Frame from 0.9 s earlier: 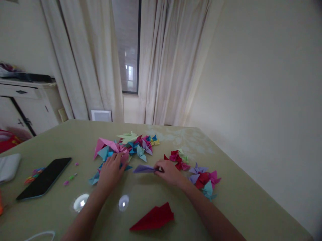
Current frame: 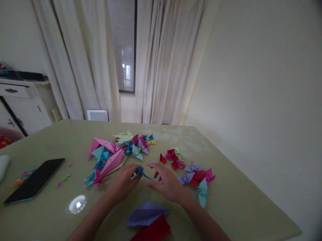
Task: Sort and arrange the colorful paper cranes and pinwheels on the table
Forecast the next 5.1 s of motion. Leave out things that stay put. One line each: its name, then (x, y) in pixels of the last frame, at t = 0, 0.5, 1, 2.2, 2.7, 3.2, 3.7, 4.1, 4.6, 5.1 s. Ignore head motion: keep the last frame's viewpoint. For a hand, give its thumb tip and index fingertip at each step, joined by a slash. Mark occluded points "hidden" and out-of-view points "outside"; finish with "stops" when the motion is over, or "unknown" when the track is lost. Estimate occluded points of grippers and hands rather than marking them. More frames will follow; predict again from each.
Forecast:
purple paper airplane: (147, 215) (147, 215) (147, 215) (147, 215) (147, 215) (147, 215) (147, 215) (152, 221) (163, 225) hidden
green paper airplane: hidden hidden (129, 159) (166, 161) (157, 166) (148, 187) (144, 199) (140, 210) (140, 219) (145, 209)
pink paper airplane: (114, 161) (120, 157) (124, 154) (139, 167) (144, 192) (144, 206) (144, 206) (141, 218) (155, 223) hidden
blue paper crane: (141, 173) (181, 163) (194, 172) (201, 172) stops
magenta paper crane: (99, 177) (99, 177) (99, 177) (99, 177) (99, 177) (99, 185) (170, 163) (188, 171) stops
light blue paper crane: (137, 153) (137, 153) (137, 153) (137, 153) (137, 153) (137, 153) (137, 153) (140, 153) (167, 152) (192, 172)
left hand: (139, 173)/(141, 170) (121, 164)/(121, 157) (118, 159)/(120, 157) (140, 168)/(137, 159) (132, 189)/(135, 185) (103, 186)/(102, 181) (167, 166)/(167, 164) (141, 153)/(142, 148) (163, 152)/(164, 152) (179, 171)/(184, 169)
right hand: (148, 184)/(147, 168) (182, 170)/(181, 164) (186, 167)/(186, 162) (169, 161)/(174, 151) (163, 167)/(162, 166) (160, 190)/(155, 180) (149, 196)/(145, 197) (152, 208)/(143, 206) (147, 214)/(142, 208) (144, 208)/(140, 197)

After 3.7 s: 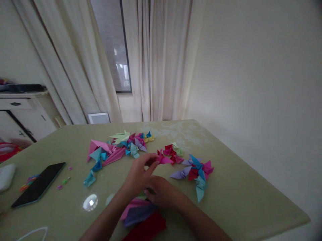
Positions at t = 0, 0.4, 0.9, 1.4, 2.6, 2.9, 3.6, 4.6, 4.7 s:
purple paper airplane: (139, 214) (146, 217) (157, 221) hidden hidden hidden (156, 218) stops
green paper airplane: (140, 196) (136, 206) (136, 215) (141, 205) (140, 204) (142, 207) stops
pink paper airplane: (132, 207) (130, 215) (145, 220) hidden hidden hidden (136, 226) stops
magenta paper crane: (164, 159) (180, 166) (180, 166) (180, 166) (180, 166) (180, 166) (180, 166) hidden hidden
light blue paper crane: (134, 151) (136, 151) (161, 148) (189, 166) stops
purple paper crane: (140, 145) (140, 145) (140, 145) (140, 145) (141, 151) (135, 150) (136, 172) (178, 177) (178, 177)
magenta paper crane: hidden hidden hidden (141, 138) (141, 138) (138, 141) (149, 166) (222, 181) (218, 183)
left hand: (159, 163)/(160, 160) (137, 151)/(138, 147) (158, 149)/(159, 148) (176, 165)/(181, 164) (140, 144)/(143, 144) (136, 143)/(135, 139) (135, 164)/(135, 165) (168, 162)/(172, 156) (153, 157)/(156, 152)
right hand: (146, 193)/(142, 194) (148, 204)/(140, 202) (143, 210)/(138, 205) (140, 205)/(136, 194) (136, 204)/(138, 194) (139, 193)/(139, 187) (150, 165)/(151, 163) (224, 184)/(226, 182) (221, 186)/(223, 182)

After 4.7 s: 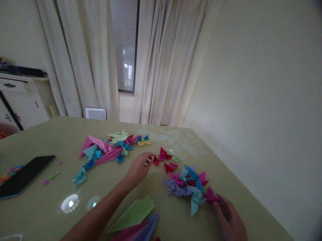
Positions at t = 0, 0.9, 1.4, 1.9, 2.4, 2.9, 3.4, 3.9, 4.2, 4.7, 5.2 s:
pink paper airplane: (110, 155) (145, 180) (140, 195) stops
small blue paper boat: (120, 159) (120, 159) (123, 161) (127, 166) (134, 172) (145, 173) hidden hidden hidden hidden hidden
blue paper crane: (128, 147) (128, 147) (128, 147) (130, 145) (155, 167) (168, 158) (189, 172) stops
light pink paper crane: hidden (114, 153) (114, 153) (114, 153) (114, 153) (114, 153) (114, 153) (116, 156) (130, 167) (203, 163) (218, 189)
small green paper boat: hidden (127, 155) (127, 155) (127, 155) (127, 155) (127, 155) (127, 155) (127, 155) (127, 155) (127, 155) (150, 162)
left hand: (149, 161)/(153, 157) (133, 180)/(132, 183) (117, 167)/(124, 159) (123, 168)/(126, 171) (130, 176)/(132, 179) (140, 177)/(141, 179) (150, 161)/(156, 159) (110, 160)/(116, 157) (125, 163)/(129, 163) (125, 158)/(130, 149) (145, 153)/(149, 152)
right hand: (214, 199)/(215, 195) (215, 198)/(218, 191) (137, 155)/(134, 149) (135, 146)/(133, 147) (163, 157)/(162, 157) (172, 158)/(169, 158) (202, 174)/(195, 171) (172, 162)/(166, 157) (135, 172)/(134, 160) (204, 165)/(203, 162) (226, 186)/(224, 185)

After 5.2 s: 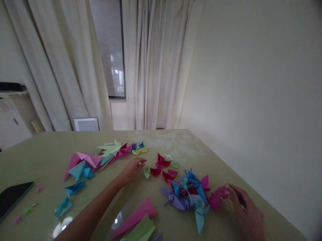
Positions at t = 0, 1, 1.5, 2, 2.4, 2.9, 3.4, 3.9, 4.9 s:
small yellow paper boat: (144, 149) (156, 160) (156, 163) (156, 163) (156, 163) (156, 163) (156, 163) (156, 163) hidden
small yellow paper boat: (136, 152) (144, 161) (142, 164) (142, 164) (142, 164) (142, 164) (142, 164) (142, 164) hidden
small blue paper boat: (141, 145) (156, 155) stops
small blue paper boat: (134, 147) (134, 147) (148, 153) (146, 161) stops
magenta paper pinwheel: (123, 152) (123, 152) (123, 152) (128, 149) (126, 144) (109, 167) stops
teal paper boat: (63, 206) (63, 206) (63, 206) (63, 206) (63, 206) (73, 200) (81, 195) (109, 197) (146, 158)
dark blue paper boat: (75, 187) (75, 187) (75, 187) (75, 187) (75, 187) (82, 188) (88, 188) (116, 190) hidden
left hand: (141, 163)/(145, 161) (146, 147)/(149, 151) (149, 149)/(149, 152) (127, 151)/(127, 150) (121, 149)/(121, 150) (93, 173)/(90, 164) (88, 193)/(88, 191) (119, 195)/(121, 189) (151, 158)/(144, 153)
right hand: (230, 189)/(227, 187) (232, 190)/(228, 191) (233, 190)/(228, 192) (231, 190)/(228, 191) (231, 191)/(229, 191) (232, 193)/(231, 191) (191, 179)/(189, 177) (120, 190)/(119, 186) (146, 166)/(143, 160)

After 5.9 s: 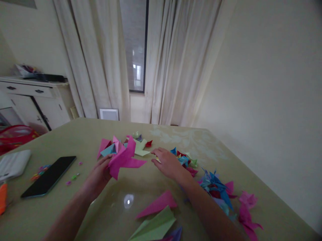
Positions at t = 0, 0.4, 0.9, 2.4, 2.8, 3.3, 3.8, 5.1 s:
magenta paper pinwheel: (125, 158) (122, 172) (122, 175) (119, 194) stops
light green paper pinwheel: (140, 147) (130, 147) (134, 137) (124, 176) stops
bright blue paper boat: hidden hidden hidden hidden hidden (106, 163) (142, 167) (167, 158)
light blue paper airplane: hidden (130, 145) (130, 145) (130, 145) (130, 145) (130, 145) (130, 145) (135, 151)
left hand: (117, 156)/(118, 157) (116, 158)/(119, 163) (123, 167)/(126, 168) (113, 163)/(122, 155) (113, 163)/(116, 161) (107, 164)/(106, 163) (139, 173)/(136, 171) (126, 150)/(127, 151)
right hand: (152, 159)/(150, 153) (137, 151)/(135, 142) (143, 140)/(142, 141) (131, 147)/(129, 146) (137, 171)/(137, 168) (139, 169)/(138, 164) (139, 173)/(141, 166) (165, 158)/(162, 150)

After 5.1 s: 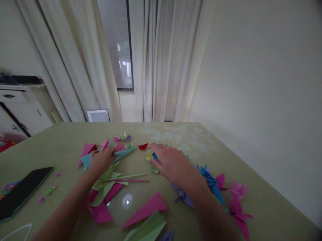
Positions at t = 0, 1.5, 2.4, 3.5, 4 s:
light blue paper airplane: (124, 153) (156, 134) (154, 133) (143, 153) (119, 217)
light pink paper airplane: (105, 145) (119, 129) (132, 130) (141, 164) (134, 217)
left hand: (113, 154)/(114, 154) (125, 139)/(122, 129) (126, 141)/(130, 136) (135, 158)/(137, 158) (124, 188)/(127, 185)
right hand: (151, 160)/(148, 150) (165, 138)/(162, 137) (170, 134)/(168, 131) (148, 154)/(144, 156) (151, 154)/(147, 151)

